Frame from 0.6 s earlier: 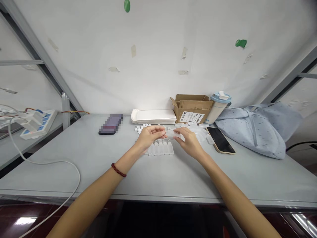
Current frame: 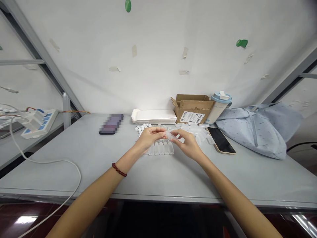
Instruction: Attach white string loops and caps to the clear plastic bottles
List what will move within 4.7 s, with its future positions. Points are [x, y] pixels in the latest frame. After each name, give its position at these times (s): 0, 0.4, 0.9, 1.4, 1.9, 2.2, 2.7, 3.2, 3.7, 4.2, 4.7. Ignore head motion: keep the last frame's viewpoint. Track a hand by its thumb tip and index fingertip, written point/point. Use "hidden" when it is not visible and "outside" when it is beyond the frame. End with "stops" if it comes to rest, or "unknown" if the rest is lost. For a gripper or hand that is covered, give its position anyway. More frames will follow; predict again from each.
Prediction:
clear plastic bottle: [170, 136] [170, 136] [170, 137] [169, 137] [171, 136] [172, 137] [173, 139] [175, 147] stops
left hand: [167, 133]/[166, 131] [169, 133]/[168, 133] [169, 134]/[169, 138] [168, 136]/[167, 141] [174, 144]/[174, 132] [174, 143]/[175, 132] [174, 145]/[176, 136] [176, 153]/[176, 142] [176, 154]/[176, 144] stops
right hand: [171, 139]/[169, 134] [171, 138]/[169, 134] [171, 139]/[168, 132] [170, 139]/[168, 134] [171, 136]/[171, 133] [172, 136]/[172, 133] [173, 136]/[175, 137] [178, 140]/[179, 148] [178, 142]/[179, 149] stops

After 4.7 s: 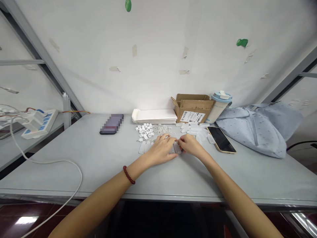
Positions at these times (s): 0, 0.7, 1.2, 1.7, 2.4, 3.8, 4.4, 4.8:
left hand: [177, 155]/[177, 144] [176, 156]/[175, 142] [175, 155]/[175, 143] [175, 155]/[175, 143] [177, 154]/[178, 144] [175, 148]/[172, 138] [158, 134]/[163, 134] [158, 133]/[161, 127]
right hand: [180, 142]/[180, 150] [177, 143]/[181, 150] [176, 143]/[180, 150] [176, 146]/[179, 149] [176, 146]/[177, 147] [174, 143]/[177, 147] [194, 132]/[188, 129] [196, 132]/[192, 127]

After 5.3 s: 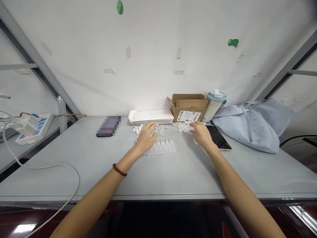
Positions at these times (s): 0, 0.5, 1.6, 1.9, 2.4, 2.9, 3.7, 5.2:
clear plastic bottle: [191, 129] [169, 134] [169, 134] [167, 135] [168, 134] [170, 135] [177, 144] [177, 148]
left hand: [154, 132]/[159, 125] [167, 142]/[171, 130] [167, 137]/[169, 133] [168, 135]/[168, 139] [166, 134]/[169, 133] [173, 145]/[173, 132] [179, 151]/[178, 140] [155, 134]/[160, 133]
right hand: [192, 130]/[189, 126] [171, 137]/[170, 133] [170, 136]/[171, 132] [167, 138]/[168, 136] [168, 138]/[165, 130] [169, 137]/[168, 133] [177, 140]/[179, 147] [184, 132]/[183, 134]

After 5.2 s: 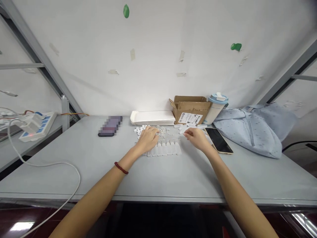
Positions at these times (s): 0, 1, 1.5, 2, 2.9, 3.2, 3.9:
clear plastic bottle: [183, 131] [183, 132] [181, 133] [171, 134] [173, 134] stops
left hand: [156, 135]/[161, 134] [157, 132]/[161, 125] [157, 132]/[160, 119] [166, 141]/[171, 126] [168, 144]/[176, 130] [167, 146]/[178, 132] [169, 142]/[175, 129]
right hand: [185, 134]/[184, 136] [188, 134]/[181, 132] [184, 133]/[179, 131] [173, 135]/[170, 132] [173, 135]/[170, 129] [173, 134]/[171, 129] [175, 132]/[173, 130]

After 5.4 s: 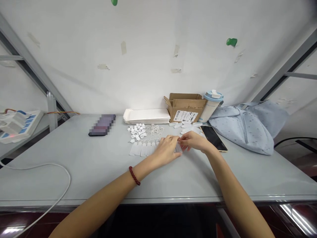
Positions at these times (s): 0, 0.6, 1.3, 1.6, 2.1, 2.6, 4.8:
clear plastic bottle: [178, 147] [178, 148] [173, 149] stops
clear plastic bottle: [133, 150] [133, 149] [128, 150] [126, 149] stops
left hand: [181, 154]/[181, 142] [138, 141]/[135, 140] [130, 146]/[132, 142] [127, 145]/[128, 141] [131, 133]/[127, 135] [154, 136]/[160, 137] unknown
right hand: [178, 143]/[179, 145] [177, 146]/[178, 147] [172, 146]/[173, 146] [170, 145]/[171, 146] [170, 143]/[172, 145] [188, 130]/[186, 132] [190, 129]/[188, 130]

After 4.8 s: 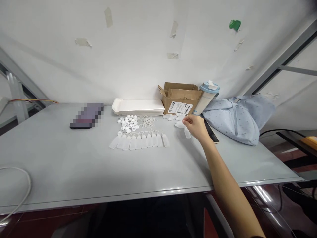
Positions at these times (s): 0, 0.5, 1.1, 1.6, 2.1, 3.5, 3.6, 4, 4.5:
clear plastic bottle: hidden [172, 118] [168, 116] [169, 118] [155, 128] [159, 125] [159, 125] stops
right hand: [184, 122]/[182, 123] [177, 119]/[174, 119] [176, 118]/[171, 118] [173, 119]/[169, 117] [155, 132]/[153, 128] [159, 129]/[155, 121] [160, 128]/[156, 120] [161, 126]/[158, 119] [161, 125]/[159, 120]

